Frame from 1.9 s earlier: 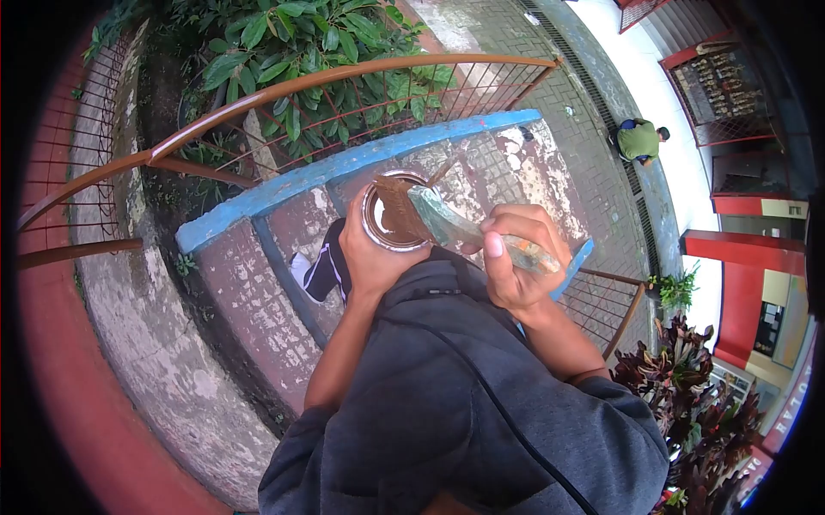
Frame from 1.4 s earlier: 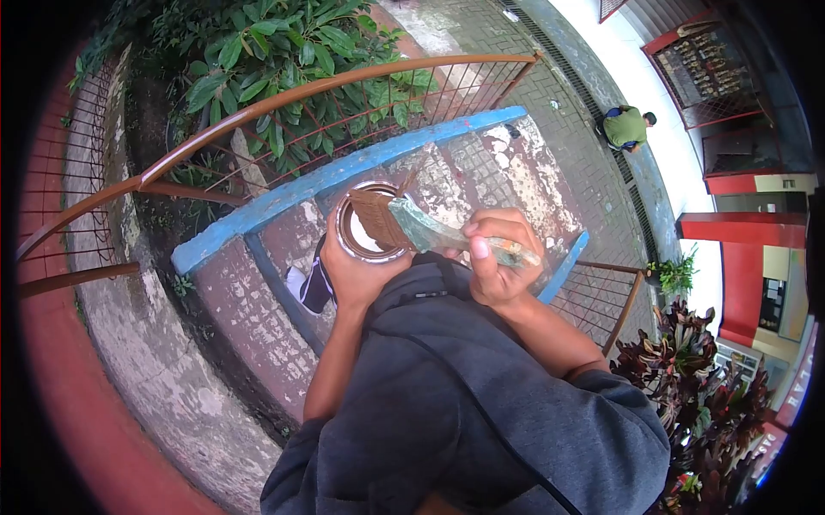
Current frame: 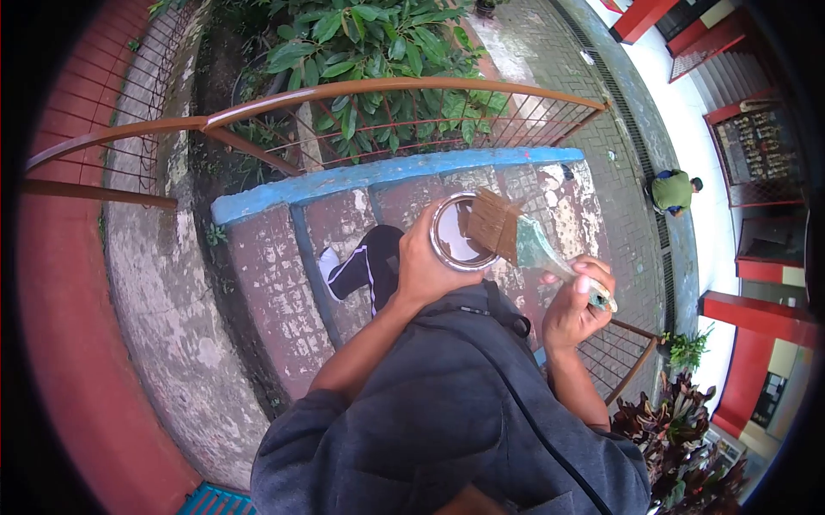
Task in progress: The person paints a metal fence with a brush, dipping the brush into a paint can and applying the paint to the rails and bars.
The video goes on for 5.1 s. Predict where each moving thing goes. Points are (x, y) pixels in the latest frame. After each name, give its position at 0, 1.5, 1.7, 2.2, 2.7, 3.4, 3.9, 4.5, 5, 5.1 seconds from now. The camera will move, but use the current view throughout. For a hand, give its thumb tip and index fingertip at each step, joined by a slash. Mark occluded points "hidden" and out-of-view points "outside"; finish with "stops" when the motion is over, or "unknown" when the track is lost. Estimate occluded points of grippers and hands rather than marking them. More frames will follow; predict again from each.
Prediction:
blue can of brown paint: (464, 233) (442, 224) (407, 217) (314, 207) (274, 209) (281, 200) (291, 210) (306, 229) stops
wide paintbrush with pale green handle: (534, 245) (514, 216) (467, 200) (340, 177) (292, 172) (315, 174) (337, 163) (337, 174) (333, 165) (334, 163)
left hand: (484, 265)/(452, 202) (463, 254)/(423, 195) (433, 244)/(384, 190) (338, 223)/(292, 187) (297, 217)/(254, 196) (300, 194)/(267, 194) (307, 201)/(278, 209) (322, 220)/(293, 228) stops
right hand: (583, 278)/(578, 266) (580, 244)/(577, 235) (535, 217)/(530, 208) (383, 175)/(384, 164) (319, 150)/(317, 146) (333, 152)/(331, 158) (350, 161)/(345, 163) (350, 183)/(346, 175) (341, 167)/(341, 170) (342, 165)/(341, 170)

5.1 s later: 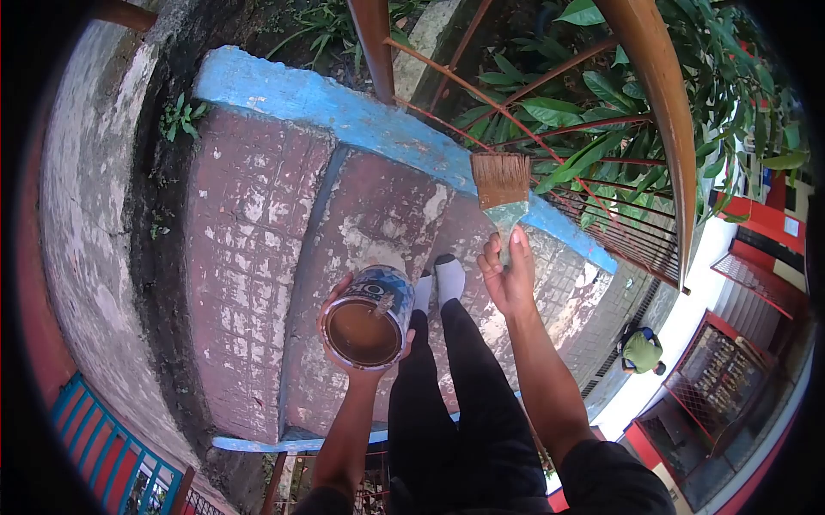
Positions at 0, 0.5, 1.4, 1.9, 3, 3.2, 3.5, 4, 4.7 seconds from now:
blue can of brown paint: (369, 319) (368, 313) (363, 304) (374, 300) (393, 297) (394, 299) (396, 301) (403, 299) (407, 302)
wide paintbrush with pale green handle: (504, 206) (512, 214) (542, 177) (529, 171) (511, 159) (495, 172) (511, 157) (507, 167) (530, 152)
left hand: (416, 336)/(337, 292) (410, 330)/(337, 285) (398, 318)/(336, 283) (411, 316)/(347, 275) (430, 318)/(363, 274) (432, 317)/(366, 274) (435, 317)/(371, 275) (442, 319)/(372, 277) (444, 319)/(380, 274)
right hand: (517, 229)/(505, 233) (522, 251)/(508, 239) (529, 198)/(525, 196) (521, 199)/(516, 197) (502, 185)/(512, 181) (491, 194)/(502, 189) (507, 183)/(516, 179) (509, 192)/(519, 186) (540, 178)/(543, 176)

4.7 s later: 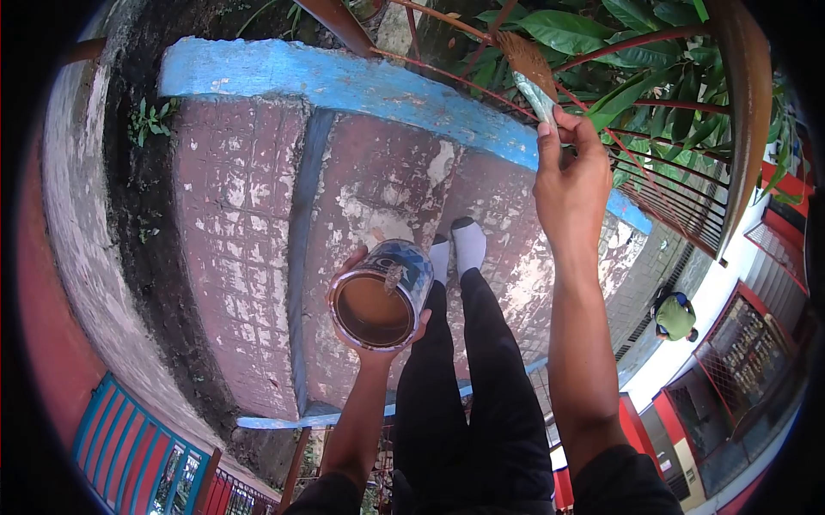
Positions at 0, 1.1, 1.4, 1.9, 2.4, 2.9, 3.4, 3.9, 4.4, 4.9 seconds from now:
blue can of brown paint: (382, 296) (393, 298) (392, 298) (387, 291) (401, 275) (411, 262) (362, 434) outside outside (182, 511)
wide paintbrush with pale green handle: (534, 90) (533, 124) (537, 118) (491, 136) (496, 99) (491, 117) (602, 323) hidden outside outside
left hand: (431, 315)/(347, 264) (443, 319)/(362, 265) (442, 316)/(361, 265) (436, 313)/(353, 259) (449, 308)/(367, 243) (455, 291)/(377, 228) (437, 463)/(298, 395) outside outside/(211, 491) outside/(151, 493)
right hand: (551, 126)/(557, 122) (552, 157)/(557, 147) (549, 158)/(557, 141) (494, 157)/(490, 159) (487, 110)/(493, 103) (486, 123)/(487, 115) (606, 342)/(598, 331) unknown

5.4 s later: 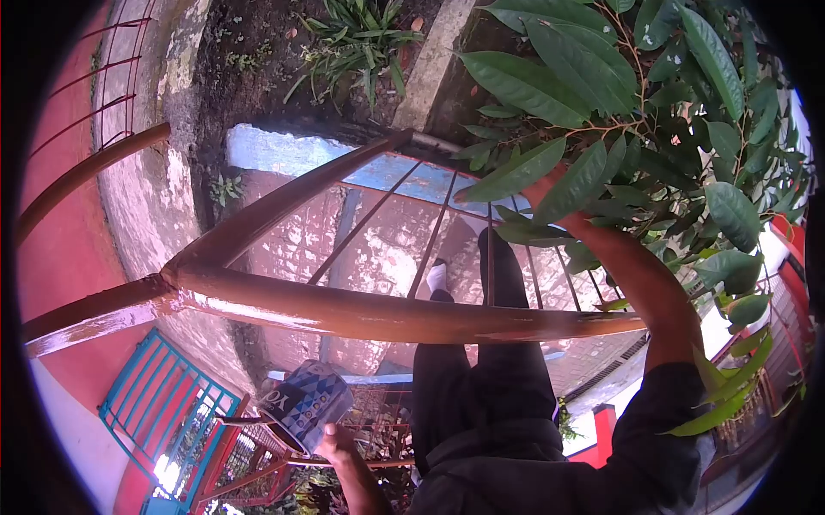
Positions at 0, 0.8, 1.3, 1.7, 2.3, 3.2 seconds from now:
blue can of brown paint: (304, 406) (311, 403) (322, 401) (324, 403) (331, 401) (336, 392)
wide paintbrush with pale green handle: (463, 182) (462, 196) (472, 190) (486, 207) (491, 202) (511, 221)
left hand: (324, 431)/(284, 405) (335, 421)/(287, 401) (343, 421)/(294, 396) (343, 427)/(301, 396) (352, 420)/(301, 395) (363, 410)/(312, 385)
right hand: (523, 194)/(503, 172) (519, 203)/(506, 193) (509, 186)/(496, 173) (520, 196)/(505, 186) (522, 185)/(513, 178) (562, 199)/(556, 195)

